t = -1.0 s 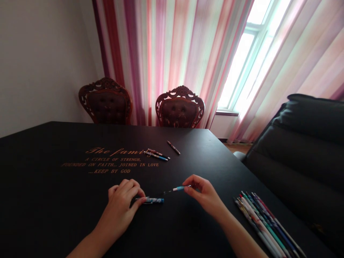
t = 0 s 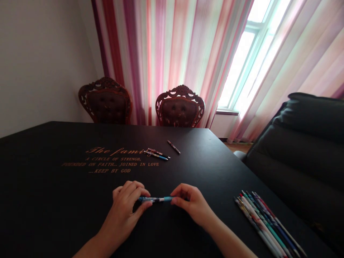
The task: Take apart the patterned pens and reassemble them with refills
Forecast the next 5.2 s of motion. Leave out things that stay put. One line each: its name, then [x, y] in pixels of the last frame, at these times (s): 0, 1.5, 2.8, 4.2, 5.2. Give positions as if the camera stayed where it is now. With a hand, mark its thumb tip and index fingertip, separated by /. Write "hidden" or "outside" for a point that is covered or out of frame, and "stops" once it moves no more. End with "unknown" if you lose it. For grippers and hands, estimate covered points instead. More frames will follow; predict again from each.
light blue patterned pen: [152, 199] [157, 196] [157, 196] [155, 198] [153, 191]
left hand: [151, 202]/[149, 195] [149, 200]/[149, 199] [152, 197]/[149, 201] [148, 202]/[147, 201] [134, 182]/[151, 184]
right hand: [171, 200]/[172, 197] [177, 195]/[177, 192] [176, 194]/[177, 192] [176, 188]/[182, 214] [171, 198]/[172, 205]

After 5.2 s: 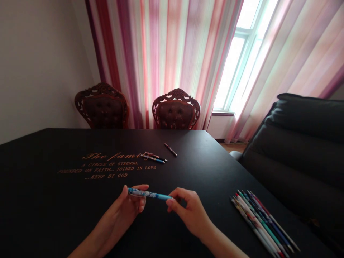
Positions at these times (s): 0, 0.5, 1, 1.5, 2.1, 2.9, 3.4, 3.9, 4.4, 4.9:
light blue patterned pen: [149, 194] [144, 198] [156, 197] [282, 202] [275, 212] [266, 204] stops
dark patterned pen: [170, 150] [170, 150] [170, 150] [170, 150] [170, 150] [168, 149] [171, 152] [153, 191] [159, 183] [155, 180]
left hand: [130, 186]/[147, 188] [129, 183]/[145, 197] [124, 182]/[149, 188] [141, 187]/[150, 195] [145, 194]/[156, 200] unknown
right hand: [167, 200]/[168, 207] [162, 209]/[165, 209] [171, 197]/[171, 196] [293, 216]/[289, 219] [299, 235]/[294, 231] [172, 157]/[174, 153] [179, 155]/[178, 166] [168, 182]/[168, 193] [170, 175]/[172, 190] [168, 177]/[167, 184]

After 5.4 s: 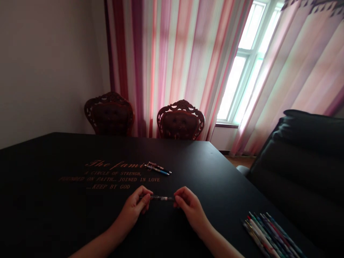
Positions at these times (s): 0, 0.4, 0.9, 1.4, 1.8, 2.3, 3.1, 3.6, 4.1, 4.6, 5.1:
dark patterned pen: [161, 198] [161, 198] [160, 198] [161, 198] [161, 198] [159, 197] [145, 188] [150, 197] [158, 200] [159, 204] [162, 207]
gray pen grip section: hidden hidden hidden hidden hidden hidden [176, 190] [173, 202] [173, 200] [177, 197] [168, 204]
left hand: [153, 193]/[153, 196] [153, 194]/[153, 197] [154, 194]/[153, 197] [153, 193]/[153, 196] [154, 193]/[153, 196] [152, 191]/[152, 194] [142, 185]/[142, 187] [152, 198]/[154, 197] [156, 210]/[158, 203] [153, 205]/[154, 204] [161, 213]/[162, 210]
right hand: [175, 197]/[175, 195] [175, 200]/[174, 193] [173, 201]/[171, 199] [175, 196]/[174, 197] [176, 197]/[174, 199] [182, 189]/[176, 204] [187, 189]/[186, 190] [182, 193]/[182, 197] [180, 196]/[179, 198] [180, 197]/[177, 195] [168, 210]/[169, 208]

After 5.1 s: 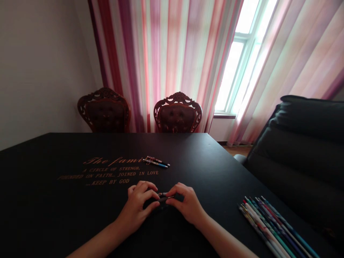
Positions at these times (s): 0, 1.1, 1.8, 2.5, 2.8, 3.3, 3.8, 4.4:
gray pen grip section: [167, 194] [175, 191] [170, 193] [176, 185] [178, 187] [176, 190] [167, 197] [179, 171]
thin pen refill: [159, 209] [159, 209] [159, 209] [159, 209] [159, 194] [159, 194] [156, 201] hidden
left hand: [159, 203]/[160, 200] [153, 196]/[156, 195] [155, 198]/[156, 196] [156, 209]/[154, 205] [153, 202]/[155, 203] [154, 200]/[153, 201] [155, 204]/[154, 204] [151, 195]/[152, 188]
right hand: [167, 200]/[168, 198] [181, 192]/[180, 192] [177, 192]/[175, 191] [182, 186]/[179, 184] [184, 187]/[182, 186] [182, 190]/[180, 189] [172, 200]/[169, 198] [187, 181]/[184, 179]

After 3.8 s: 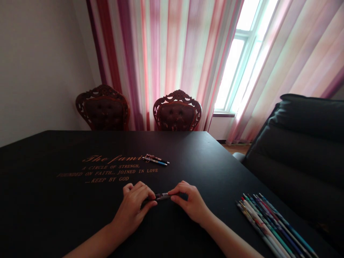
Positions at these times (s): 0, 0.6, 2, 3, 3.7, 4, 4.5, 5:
dark patterned pen: [160, 197] [160, 197] [155, 189] [158, 190] [158, 190] [159, 189] [160, 187] [156, 186]
gray pen grip section: [167, 194] [178, 169] [175, 185] hidden hidden hidden hidden hidden
left hand: [155, 201]/[153, 201] [150, 193]/[151, 185] [151, 190]/[151, 188] [151, 191]/[150, 189] [151, 192]/[150, 190] [150, 192]/[151, 185] [145, 183]/[150, 183] [139, 175]/[148, 180]
right hand: [171, 197]/[168, 195] [186, 178]/[183, 176] [182, 185]/[180, 181] [179, 184]/[181, 197] [178, 186]/[181, 197] [179, 183]/[178, 197] [177, 187]/[176, 191] [172, 194]/[172, 192]

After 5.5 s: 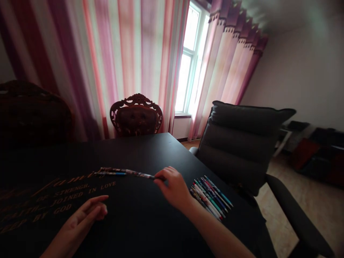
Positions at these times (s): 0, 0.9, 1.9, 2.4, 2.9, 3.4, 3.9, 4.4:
dark patterned pen: [140, 175] [220, 191] [202, 187] stops
patterned pen with blue grip: [111, 173] [111, 173] [102, 177] [114, 213] stops
left hand: [103, 206]/[107, 198] [105, 207]/[110, 203] [102, 211]/[106, 208] [107, 216]/[108, 215] [102, 211]/[103, 223] [104, 214]/[105, 225] stops
right hand: [157, 182]/[157, 181] [229, 195]/[226, 192] [119, 178]/[117, 177] [126, 196]/[131, 208] [128, 200]/[127, 205] [129, 200]/[130, 201] [128, 203]/[129, 198] [128, 204]/[128, 201]

